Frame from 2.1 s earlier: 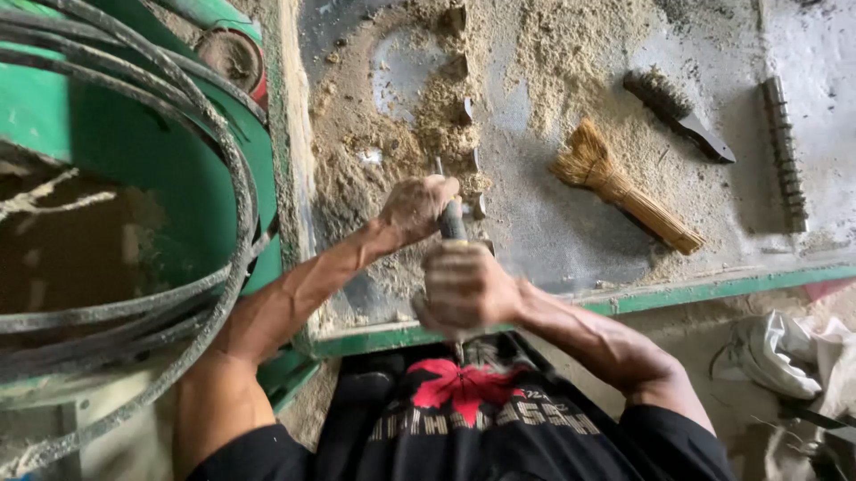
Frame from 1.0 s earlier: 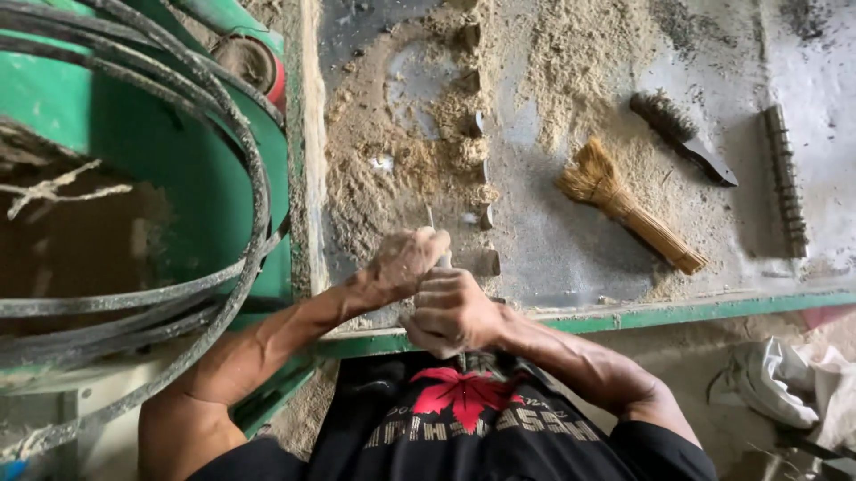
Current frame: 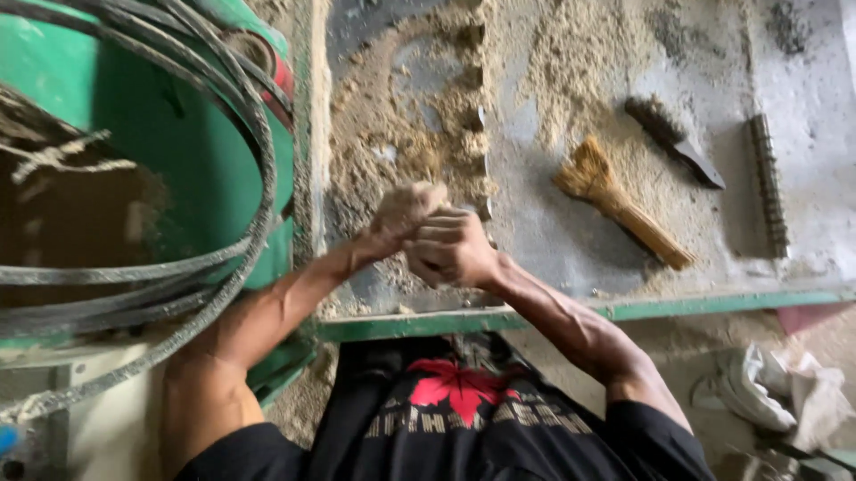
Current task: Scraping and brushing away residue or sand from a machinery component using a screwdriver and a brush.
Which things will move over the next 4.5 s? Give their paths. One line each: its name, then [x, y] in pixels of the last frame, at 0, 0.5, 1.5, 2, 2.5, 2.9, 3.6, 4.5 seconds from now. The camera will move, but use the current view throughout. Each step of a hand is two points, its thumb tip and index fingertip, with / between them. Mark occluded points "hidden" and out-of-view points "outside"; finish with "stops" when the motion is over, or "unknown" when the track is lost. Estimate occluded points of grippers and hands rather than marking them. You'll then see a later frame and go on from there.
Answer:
black and yellow screwdriver: [441, 214] [436, 216] [448, 242] [453, 268] [455, 230] [448, 205] [448, 190] [441, 195]
left hand: [450, 213]/[438, 216] [453, 205]/[439, 207] [463, 227]/[445, 226] [471, 263]/[449, 241] [470, 220]/[452, 211] [458, 188]/[441, 185] [453, 184]/[447, 173] [458, 211]/[452, 199]
right hand: [417, 251]/[437, 268] [413, 270]/[409, 272] [418, 283]/[419, 266] [446, 280]/[439, 272] [445, 250]/[438, 254] [437, 220]/[430, 230] [439, 210]/[429, 212] [424, 211]/[423, 217]

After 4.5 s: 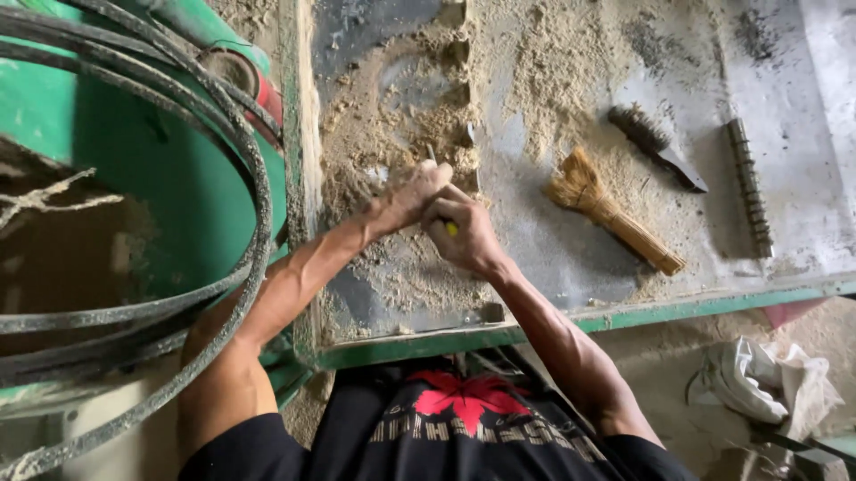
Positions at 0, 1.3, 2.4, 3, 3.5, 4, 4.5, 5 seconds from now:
black and yellow screwdriver: [443, 202] [451, 265] [445, 212] [436, 217] [437, 180] [428, 135] [444, 219] [429, 191]
left hand: [459, 217]/[453, 205] [448, 244]/[438, 232] [435, 202]/[439, 187] [429, 218]/[431, 183] [428, 175]/[433, 134] [417, 133]/[418, 94] [432, 210]/[435, 170] [422, 181]/[426, 134]
right hand: [427, 221]/[425, 226] [444, 293]/[435, 300] [440, 229]/[458, 195] [435, 238]/[445, 202] [442, 202]/[450, 164] [434, 148]/[435, 132] [453, 239]/[458, 206] [437, 200]/[441, 165]

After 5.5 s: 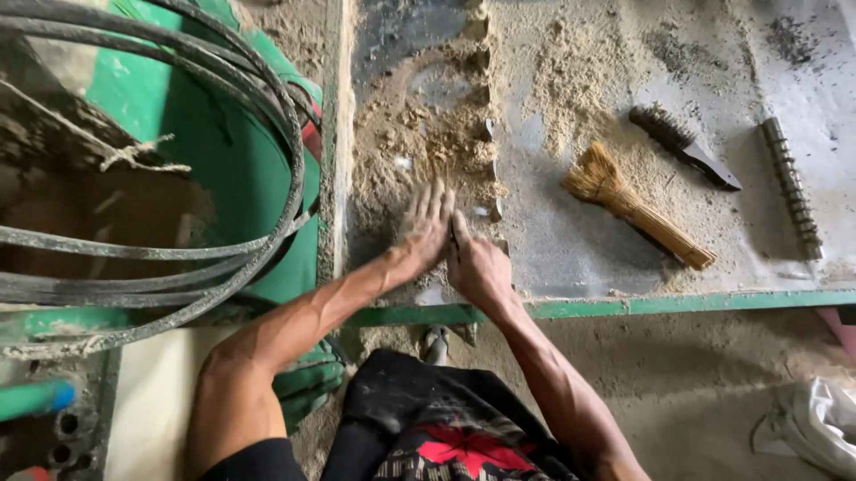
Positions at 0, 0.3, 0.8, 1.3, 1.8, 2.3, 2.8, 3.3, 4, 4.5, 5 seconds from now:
black and yellow screwdriver: [452, 230] [453, 206] [451, 239] [443, 220] [440, 215] [440, 237] [428, 158] [433, 202] [433, 204] [426, 191] [434, 216]
left hand: [432, 217]/[449, 186] [426, 190]/[445, 162] [435, 235]/[445, 195] [431, 208]/[442, 173] [434, 207]/[435, 167] [436, 231]/[435, 192] [414, 143]/[426, 118] [431, 196]/[432, 158] [417, 183]/[423, 152] [420, 182]/[422, 143] [428, 202]/[431, 169]
right hand: [453, 241]/[460, 213] [455, 211]/[458, 182] [453, 251]/[463, 215] [445, 228]/[452, 192] [446, 223]/[448, 187] [439, 244]/[446, 212] [430, 160]/[435, 134] [435, 209]/[440, 177] [428, 202]/[434, 174] [428, 196]/[428, 167] [434, 222]/[440, 191]

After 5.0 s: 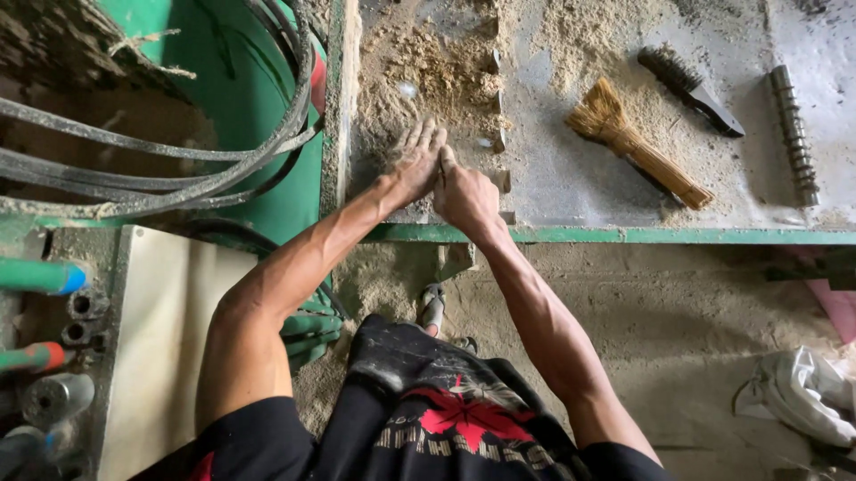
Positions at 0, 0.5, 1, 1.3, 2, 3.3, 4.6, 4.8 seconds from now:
black and yellow screwdriver: [441, 170] [436, 121] [433, 142] [438, 169] [439, 143] [440, 197] [446, 187] [440, 141]
left hand: [436, 158]/[442, 125] [426, 113]/[437, 83] [427, 135]/[433, 100] [438, 165]/[434, 127] [433, 137]/[434, 101] [432, 184]/[432, 147] [449, 181]/[445, 144] [422, 128]/[439, 93]
right hand: [442, 171]/[450, 142] [438, 122]/[441, 100] [433, 140]/[439, 114] [438, 171]/[442, 147] [438, 142]/[443, 118] [440, 202]/[440, 165] [445, 192]/[446, 164] [434, 139]/[438, 117]

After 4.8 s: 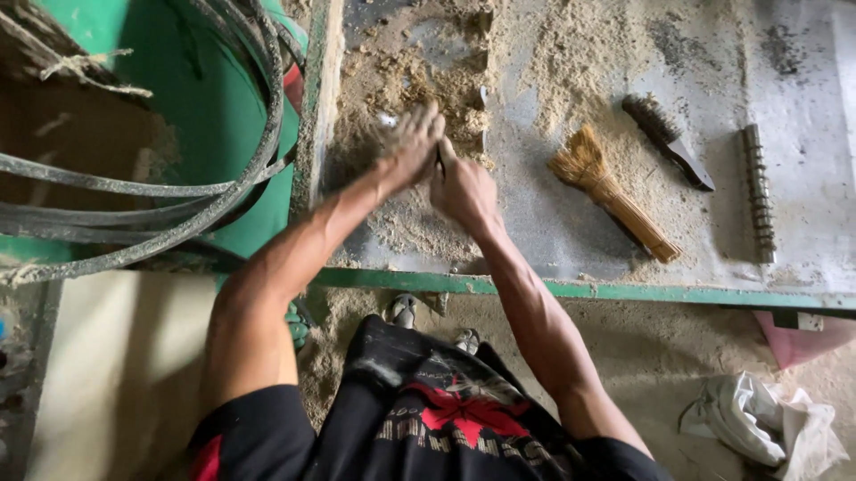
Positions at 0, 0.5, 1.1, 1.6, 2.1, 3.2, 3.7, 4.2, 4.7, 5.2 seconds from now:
black and yellow screwdriver: [439, 159] [446, 235] [411, 165] [427, 229] [415, 193] [401, 180] [417, 226] [399, 158] [412, 201] [419, 225]
left hand: [420, 139]/[441, 105] [447, 233]/[441, 188] [391, 134]/[402, 108] [416, 223]/[419, 183] [405, 174]/[408, 140] [379, 148]/[387, 119] [398, 214]/[406, 179] [378, 141]/[384, 109] [401, 184]/[399, 144] [404, 207]/[401, 170]
right hand: [436, 162]/[441, 137] [445, 237]/[444, 206] [410, 169]/[409, 145] [426, 234]/[425, 201] [409, 189]/[411, 161] [402, 190]/[399, 156] [416, 232]/[414, 198] [394, 161]/[391, 134] [407, 202]/[407, 172] [416, 228]/[412, 199]

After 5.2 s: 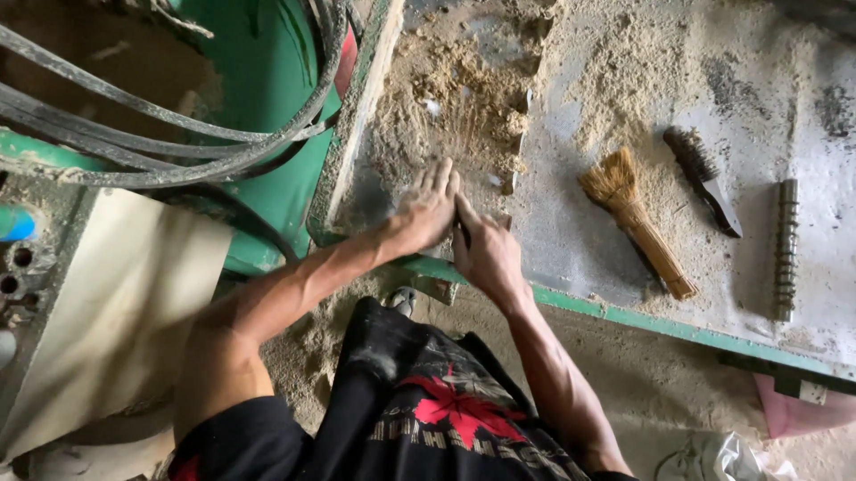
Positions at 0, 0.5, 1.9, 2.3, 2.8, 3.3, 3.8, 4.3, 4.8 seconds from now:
black and yellow screwdriver: [460, 222] [456, 175] [438, 215] [427, 182] [428, 166] [437, 218] [432, 232] [443, 237] [448, 233]
left hand: [447, 202]/[453, 166] [452, 157]/[447, 117] [438, 211]/[436, 165] [421, 181]/[419, 146] [416, 171]/[424, 134] [408, 198]/[417, 166] [409, 202]/[419, 159] [433, 232]/[433, 204] [434, 222]/[441, 181]
right hand: [459, 221]/[461, 194] [454, 172]/[455, 145] [434, 216]/[437, 184] [428, 180]/[428, 147] [433, 176]/[435, 140] [441, 216]/[434, 180] [433, 234]/[433, 196] [444, 250]/[439, 218] [447, 236]/[444, 206]

